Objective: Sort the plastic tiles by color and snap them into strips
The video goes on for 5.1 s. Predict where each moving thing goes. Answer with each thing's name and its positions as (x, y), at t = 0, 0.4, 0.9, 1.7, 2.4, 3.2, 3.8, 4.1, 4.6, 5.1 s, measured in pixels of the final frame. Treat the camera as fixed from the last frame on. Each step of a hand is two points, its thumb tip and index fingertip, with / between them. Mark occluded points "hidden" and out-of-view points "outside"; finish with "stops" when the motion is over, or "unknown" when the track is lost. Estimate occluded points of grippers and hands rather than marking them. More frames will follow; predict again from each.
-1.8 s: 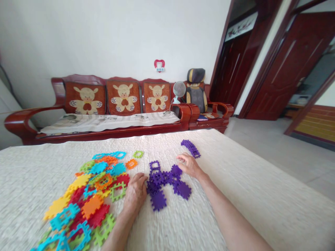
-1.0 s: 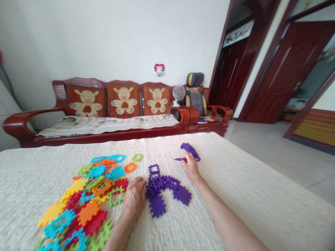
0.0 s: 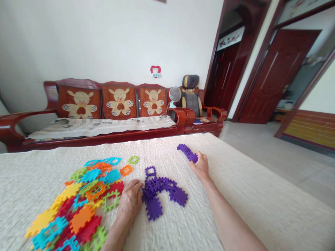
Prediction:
purple window tile: (164, 183) (164, 183) (164, 183) (164, 183) (181, 173) (186, 184) (189, 182) (195, 169) (196, 163) (196, 164)
right hand: (191, 160)/(195, 151) (192, 162)/(194, 154) (192, 162)/(194, 154) (175, 183)/(173, 181) (186, 176)/(184, 171) (188, 190)/(184, 177) (188, 187)/(190, 176) (194, 173)/(197, 164) (196, 167)/(199, 160) (196, 165)/(199, 159)

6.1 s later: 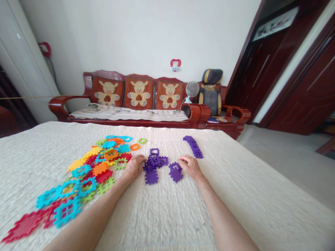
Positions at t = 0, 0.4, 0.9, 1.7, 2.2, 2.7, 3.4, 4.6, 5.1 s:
purple cutout tile: (175, 168) (175, 167) (175, 167) (180, 163) (182, 165) (179, 162) (180, 162) (199, 154) (198, 154)
right hand: (180, 161)/(177, 162) (179, 162)/(177, 162) (178, 163)/(175, 161) (180, 162)/(177, 159) (183, 159)/(184, 157) (179, 169)/(174, 158) (179, 166)/(179, 157) (197, 156)/(202, 150) (196, 154)/(199, 147)

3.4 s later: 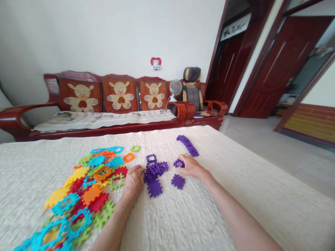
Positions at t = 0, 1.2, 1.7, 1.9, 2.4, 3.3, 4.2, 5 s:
purple cutout tile: (179, 164) (195, 153) (195, 153) (195, 155) (195, 155) (195, 155) hidden hidden
purple window tile: (163, 167) (163, 167) (163, 167) (163, 167) (165, 164) (174, 164) (196, 155) (196, 157)
right hand: (179, 169)/(177, 159) (194, 155)/(196, 147) (193, 153)/(194, 146) (177, 160)/(175, 154) (167, 170)/(164, 158) (175, 168)/(172, 156) (194, 157)/(199, 148) (176, 170)/(172, 166)

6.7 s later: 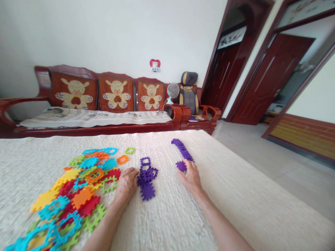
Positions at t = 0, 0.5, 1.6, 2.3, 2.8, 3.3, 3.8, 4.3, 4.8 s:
purple solid tile: (182, 166) (191, 161) (191, 163) (191, 163) (191, 163) (191, 163) hidden hidden hidden
purple open-frame tile: (153, 172) (153, 172) (152, 171) (160, 162) (159, 166) (158, 170) (193, 162) stops
right hand: (180, 170)/(182, 160) (189, 163)/(192, 157) (156, 175)/(155, 169) (165, 167)/(164, 159) (167, 171)/(159, 165) (157, 174)/(158, 164) (189, 163)/(194, 156) (191, 166)/(195, 159) (191, 166)/(195, 159)

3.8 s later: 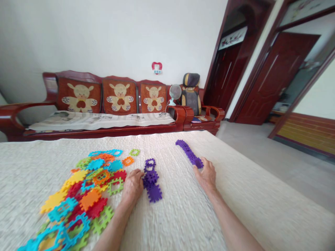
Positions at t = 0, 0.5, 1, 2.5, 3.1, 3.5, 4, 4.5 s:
purple round-hole tile: (150, 167) (150, 167) (150, 167) (170, 175) (175, 178) (178, 175) (186, 167) (200, 167)
purple square-frame tile: (150, 162) (150, 162) (150, 162) (166, 171) (167, 175) stops
right hand: (195, 164)/(200, 157) (197, 167)/(200, 160) (197, 167)/(200, 160) (168, 171)/(166, 168) (175, 183)/(174, 172) (180, 181)/(178, 168) (186, 171)/(188, 161) (198, 169)/(202, 162)

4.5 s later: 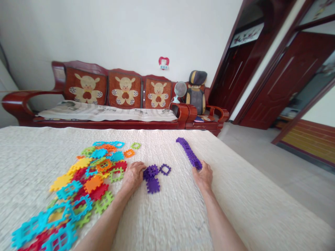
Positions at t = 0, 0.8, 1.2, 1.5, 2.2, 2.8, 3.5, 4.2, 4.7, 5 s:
purple square-frame tile: (165, 169) (165, 169) (167, 169) (173, 167) (200, 166) (198, 167) stops
small bunch of purple tiles: (152, 178) (152, 178) (152, 178) (152, 178) (152, 178) (152, 178) (152, 178) (163, 174) (169, 172) (169, 172)
right hand: (195, 167)/(200, 161) (178, 169)/(177, 160) (169, 174)/(168, 164) (176, 173)/(175, 162) (197, 167)/(204, 161) (196, 169)/(203, 162) (165, 179)/(165, 165) (159, 180)/(156, 173) (176, 172)/(173, 163) (175, 170)/(171, 165)

